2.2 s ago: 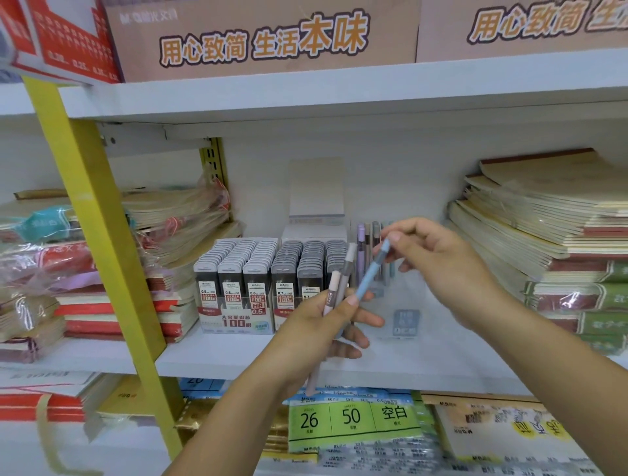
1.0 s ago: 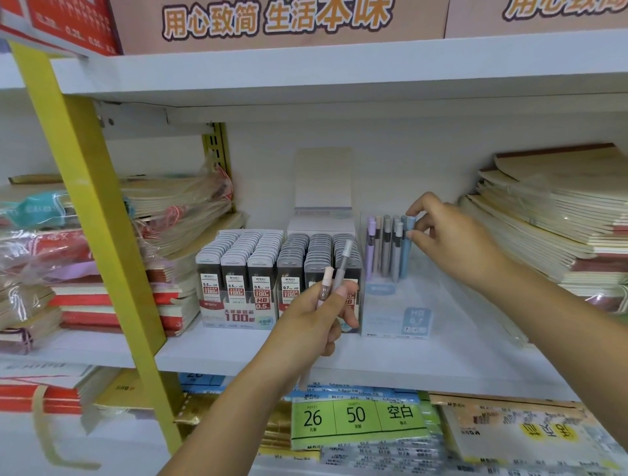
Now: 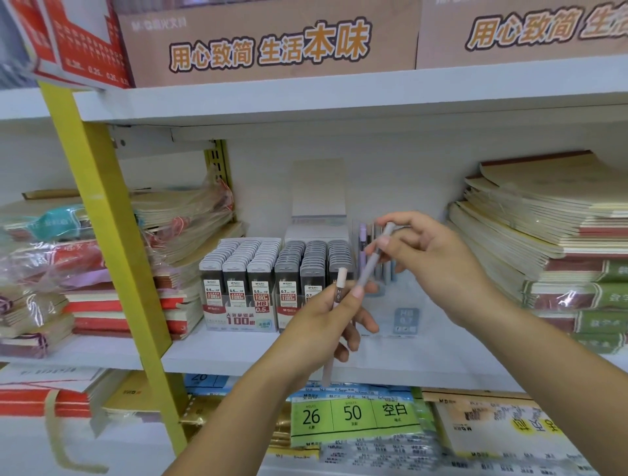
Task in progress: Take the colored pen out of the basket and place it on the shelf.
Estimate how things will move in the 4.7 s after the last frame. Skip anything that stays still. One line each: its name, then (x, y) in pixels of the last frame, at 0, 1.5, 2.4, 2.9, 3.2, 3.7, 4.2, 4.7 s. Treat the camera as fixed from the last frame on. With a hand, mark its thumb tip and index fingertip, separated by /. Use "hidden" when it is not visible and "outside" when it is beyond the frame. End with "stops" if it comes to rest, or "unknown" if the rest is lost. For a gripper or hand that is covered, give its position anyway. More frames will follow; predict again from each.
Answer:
pale pink pen: (336, 309) (318, 306) (393, 239) (374, 257) stops
left hand: (359, 286)/(378, 289) (334, 296)/(350, 296) (347, 297)/(349, 271) (345, 306)/(352, 279) (344, 305)/(351, 280) (344, 306)/(351, 272) outside outside
right hand: (379, 235)/(373, 221) (375, 245)/(377, 228) (404, 210)/(402, 211) (371, 241)/(372, 239) (370, 237)/(372, 228) (402, 227)/(391, 210) outside outside

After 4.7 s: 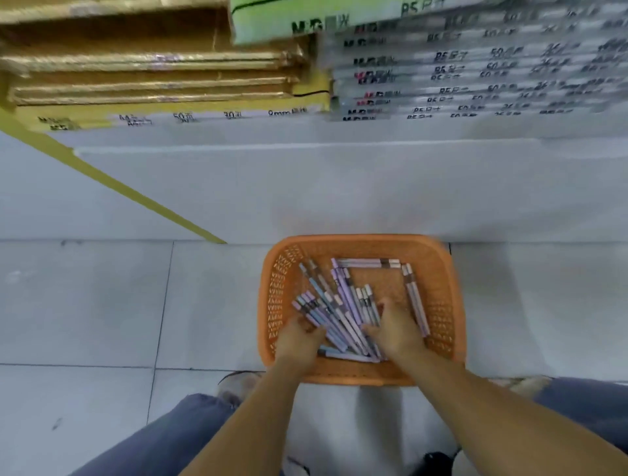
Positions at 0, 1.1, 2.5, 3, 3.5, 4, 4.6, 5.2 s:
left hand: (324, 325)/(317, 314) (313, 278)/(323, 289) unknown
right hand: (362, 324)/(374, 311) (385, 293)/(378, 298) unknown

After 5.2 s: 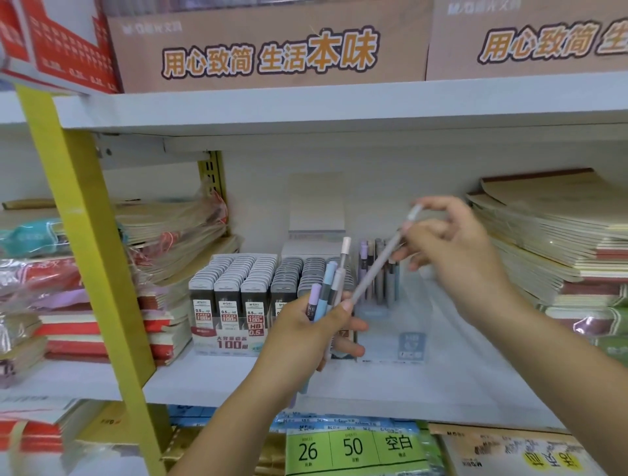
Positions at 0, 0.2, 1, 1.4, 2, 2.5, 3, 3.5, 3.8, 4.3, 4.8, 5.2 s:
gray pen: (382, 259) (397, 257) (381, 279) hidden hidden hidden hidden hidden hidden hidden hidden hidden
pale pink pen: (339, 280) (329, 281) (327, 286) (343, 280) (404, 259) (373, 271) (368, 275) (370, 275) stops
gray pen: hidden hidden hidden hidden (323, 291) (320, 292) (320, 290) (342, 292) (379, 279) (403, 260) (396, 274) hidden
purple pen: hidden hidden hidden hidden hidden hidden (313, 286) (335, 287) (348, 286) (328, 284) (329, 290) (346, 284)
light blue pen: (323, 299) (313, 301) (311, 304) (323, 302) (312, 302) (309, 301) (303, 304) (322, 308) (329, 311) (319, 292) (321, 298) (337, 290)
purple pen: (311, 309) (301, 314) (298, 317) (309, 314) (302, 314) (297, 314) (293, 313) (311, 329) (319, 332) (310, 315) (310, 319) (319, 318)
left hand: (349, 297)/(352, 299) (337, 296)/(342, 300) (336, 303)/(343, 301) (350, 302)/(356, 296) (328, 304)/(338, 309) (331, 296)/(338, 310) (330, 297)/(337, 306) (349, 295)/(367, 305) (354, 295)/(369, 302) (335, 302)/(346, 307) (336, 300)/(348, 299) (350, 296)/(372, 295)
right hand: (403, 222)/(411, 203) (398, 239)/(400, 221) (381, 270)/(378, 254) (365, 248)/(357, 237) (403, 248)/(399, 235) (376, 258)/(372, 248) (371, 258)/(372, 245) (351, 273)/(339, 268) (395, 249)/(396, 245) (407, 236)/(415, 226) (391, 260)/(395, 247) (385, 255)/(384, 246)

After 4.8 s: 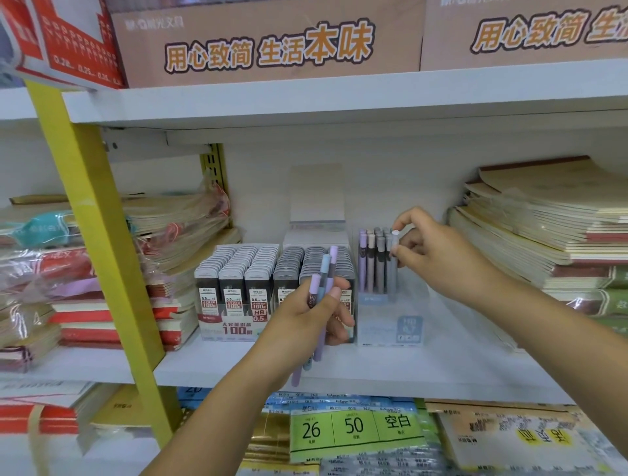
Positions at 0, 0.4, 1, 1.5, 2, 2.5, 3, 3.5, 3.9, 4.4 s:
purple pen: (330, 277) (345, 270) (385, 251) (367, 264) stops
light blue pen: (322, 285) (336, 276) (324, 278) (317, 279) (320, 282) (363, 279) (405, 252) (400, 262) hidden hidden
purple pen: (311, 304) (320, 303) (311, 298) (304, 304) (305, 310) (334, 325) (325, 315) (321, 315) (334, 319) (427, 231)
left hand: (336, 286)/(348, 285) (350, 282)/(370, 280) (331, 284)/(348, 287) (323, 290)/(341, 295) (327, 292)/(345, 294) (360, 292)/(381, 300) (348, 288)/(364, 294) (342, 296)/(358, 300) (356, 303)/(375, 305) (351, 292)/(350, 263)
right hand: (389, 248)/(393, 235) (383, 242)/(382, 234) (392, 224)/(392, 218) (367, 251)/(371, 238) (368, 252)/(362, 239) (370, 259)/(364, 245) (409, 233)/(405, 224) (397, 241)/(405, 232) (387, 252)/(374, 250) (458, 195)/(454, 193)

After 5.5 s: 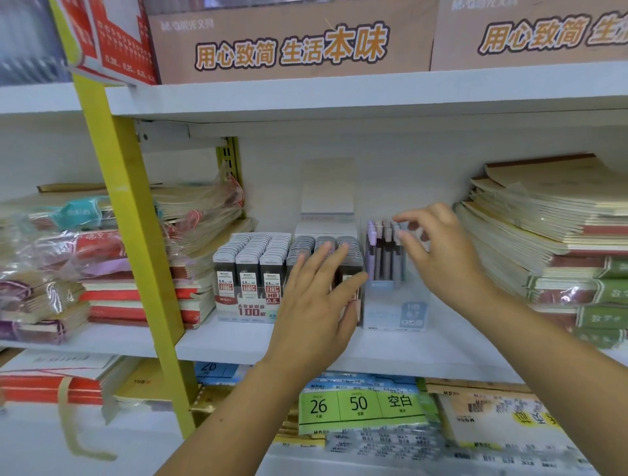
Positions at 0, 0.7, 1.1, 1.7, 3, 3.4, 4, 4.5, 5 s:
pale pink pen: hidden hidden hidden hidden outside (395, 447) (391, 400) (442, 295) (403, 233)
purple pen: hidden hidden hidden hidden (387, 470) (400, 396) (366, 377) (349, 309) (343, 276)
gray-blue pen: hidden hidden hidden hidden hidden hidden hidden (326, 310) (325, 293)
pale pink pen: hidden hidden hidden hidden hidden hidden hidden (335, 311) (330, 285)
bunch of pastel pens: hidden outside outside outside outside (347, 464) (336, 431) (329, 355) (331, 321)
left hand: (352, 300)/(361, 275) outside outside outside outside (386, 442)/(392, 442) (362, 408)/(371, 407) (346, 336)/(362, 340) (346, 308)/(358, 317)
right hand: (398, 232)/(393, 220) outside outside outside outside (370, 399)/(357, 398) (388, 383)/(393, 386) (454, 276)/(474, 251) (411, 213)/(426, 195)

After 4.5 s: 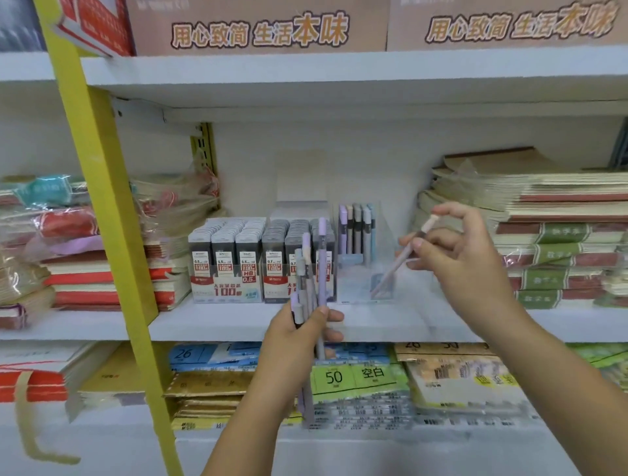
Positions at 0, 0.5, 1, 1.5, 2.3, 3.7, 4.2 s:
pale pink pen: (404, 255) (370, 206) (356, 230) (350, 232) hidden hidden hidden
purple pen: (322, 275) (316, 249) (318, 249) (323, 248) (353, 226) (345, 233) (345, 233)
gray-blue pen: (301, 280) (300, 267) (302, 267) (302, 268) (291, 242) (387, 216) (375, 226)
pale pink pen: (309, 280) (305, 259) (307, 261) (308, 261) (297, 235) (312, 239) (311, 238)
bunch of pastel pens: (304, 319) (306, 292) (307, 290) (307, 291) (298, 268) stops
left hand: (320, 303)/(335, 304) (320, 279)/(332, 288) (321, 281)/(334, 289) (323, 280)/(338, 290) (313, 253)/(320, 249) (319, 253)/(320, 266) (314, 253)/(317, 270)
right hand: (414, 238)/(429, 212) (376, 188)/(388, 168) (357, 216)/(358, 206) (354, 212)/(349, 200) (352, 212)/(351, 200) (387, 203)/(386, 191) (373, 216)/(373, 203)

